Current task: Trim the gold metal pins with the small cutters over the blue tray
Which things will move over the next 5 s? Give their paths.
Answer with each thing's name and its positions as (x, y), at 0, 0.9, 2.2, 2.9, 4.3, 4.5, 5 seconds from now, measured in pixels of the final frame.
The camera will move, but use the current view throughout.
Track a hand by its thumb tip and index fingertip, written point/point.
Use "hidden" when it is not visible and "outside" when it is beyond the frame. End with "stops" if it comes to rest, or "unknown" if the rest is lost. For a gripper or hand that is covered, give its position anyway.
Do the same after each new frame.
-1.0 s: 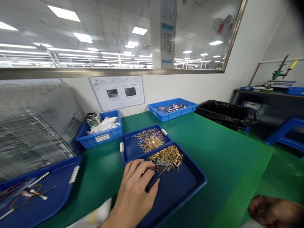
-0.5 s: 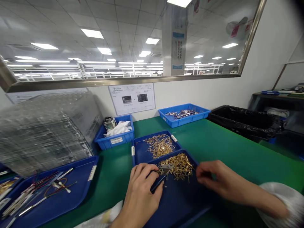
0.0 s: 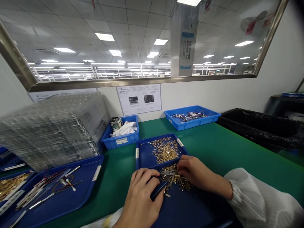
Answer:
small blue-handled cutters: (162, 181) (164, 184) (166, 184) (167, 188) (165, 185) stops
left hand: (161, 185)/(163, 188) (162, 189)/(165, 193) (163, 192)/(165, 194) (165, 192)/(168, 196) (162, 192)/(164, 196) stops
right hand: (181, 171)/(179, 175) (177, 173)/(176, 180) (182, 175)/(181, 178) (180, 179)/(181, 183) (178, 174)/(173, 179) (179, 175)/(176, 181) (180, 176)/(178, 182)

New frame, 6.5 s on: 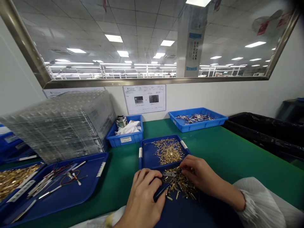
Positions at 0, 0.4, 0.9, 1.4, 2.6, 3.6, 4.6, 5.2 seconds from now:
small blue-handled cutters: (164, 181) (166, 185) (166, 186) (167, 183) (165, 182) (167, 186) (169, 187) (169, 190)
left hand: (163, 187)/(164, 190) (164, 191)/(165, 195) (164, 191)/(167, 195) (166, 191)/(168, 193) (163, 188)/(165, 192) (165, 192)/(167, 196) (166, 195)/(168, 198) (167, 195)/(170, 199)
right hand: (184, 171)/(180, 171) (181, 174)/(179, 180) (182, 176)/(178, 182) (183, 173)/(186, 178) (189, 168)/(187, 172) (183, 177)/(180, 183) (187, 180)/(185, 182) (184, 183)/(185, 186)

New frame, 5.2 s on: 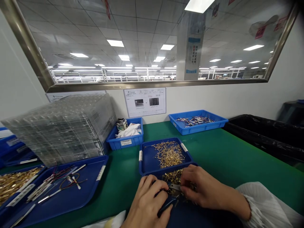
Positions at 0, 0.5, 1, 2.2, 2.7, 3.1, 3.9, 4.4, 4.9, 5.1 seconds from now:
small blue-handled cutters: (170, 194) (162, 183) (166, 189) (166, 190) (167, 191) (167, 189) (167, 190) (164, 185) (162, 184) (166, 190)
gold metal pin: hidden hidden (177, 180) (178, 182) (178, 183) (180, 179) (181, 162) hidden hidden hidden
left hand: (168, 199)/(170, 204) (160, 189)/(162, 192) (163, 194)/(165, 198) (164, 196)/(166, 200) (165, 197)/(167, 200) (165, 197)/(166, 200) (165, 196)/(166, 200) (160, 192)/(162, 196) (161, 192)/(162, 195) (164, 197)/(165, 201)
right hand: (185, 187)/(185, 190) (183, 194)/(179, 192) (182, 177)/(180, 183) (182, 182)/(180, 188) (184, 183)/(182, 189) (183, 180)/(185, 184) (188, 169)/(182, 168) (190, 189)/(184, 181) (184, 174)/(183, 181) (183, 176)/(183, 183)

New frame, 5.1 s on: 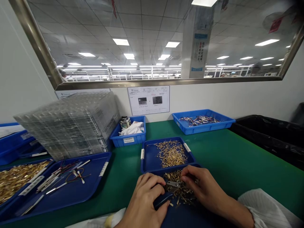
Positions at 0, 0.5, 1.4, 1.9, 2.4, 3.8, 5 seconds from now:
right hand: (184, 177)/(184, 184) (184, 181)/(184, 188) (186, 185)/(184, 191) (186, 185)/(183, 190) (186, 181)/(189, 186) (187, 175)/(185, 179) (185, 180)/(178, 180)

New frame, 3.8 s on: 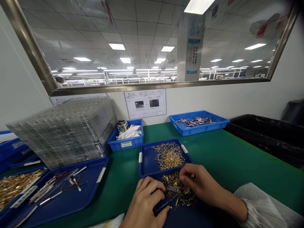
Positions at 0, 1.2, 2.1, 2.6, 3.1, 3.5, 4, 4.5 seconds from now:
small blue-handled cutters: (167, 196) (166, 194) (166, 193) (167, 191) (169, 197) (168, 196) (161, 184) (161, 186)
gold metal pin: hidden (177, 180) (178, 186) (181, 182) (180, 191) hidden hidden hidden
left hand: (164, 202)/(165, 206) (164, 202)/(165, 204) (165, 200)/(166, 204) (164, 200)/(166, 203) (167, 205)/(168, 210) (166, 203)/(167, 207) (159, 192)/(160, 194) (158, 194)/(159, 197)
right hand: (184, 176)/(182, 180) (182, 181)/(176, 182) (185, 187)/(181, 193) (184, 182)/(185, 187) (186, 191)/(187, 197) (186, 179)/(184, 184) (185, 198)/(177, 183) (183, 177)/(178, 186)

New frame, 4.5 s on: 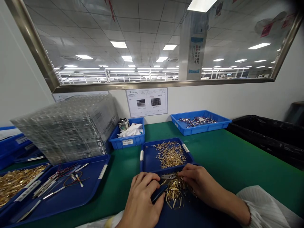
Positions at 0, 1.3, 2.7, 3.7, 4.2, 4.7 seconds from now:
small blue-handled cutters: (162, 184) (167, 191) (170, 194) (157, 174) (159, 178) (161, 183)
gold metal pin: (177, 175) (178, 182) (182, 187) hidden hidden hidden
left hand: (160, 192)/(161, 195) (166, 196)/(167, 201) (167, 201)/(170, 204) (155, 181)/(155, 183) unknown
right hand: (184, 176)/(179, 184) (183, 181)/(180, 186) (189, 189)/(186, 192) (170, 213)/(161, 196) (176, 179)/(171, 184) (177, 173)/(172, 178)

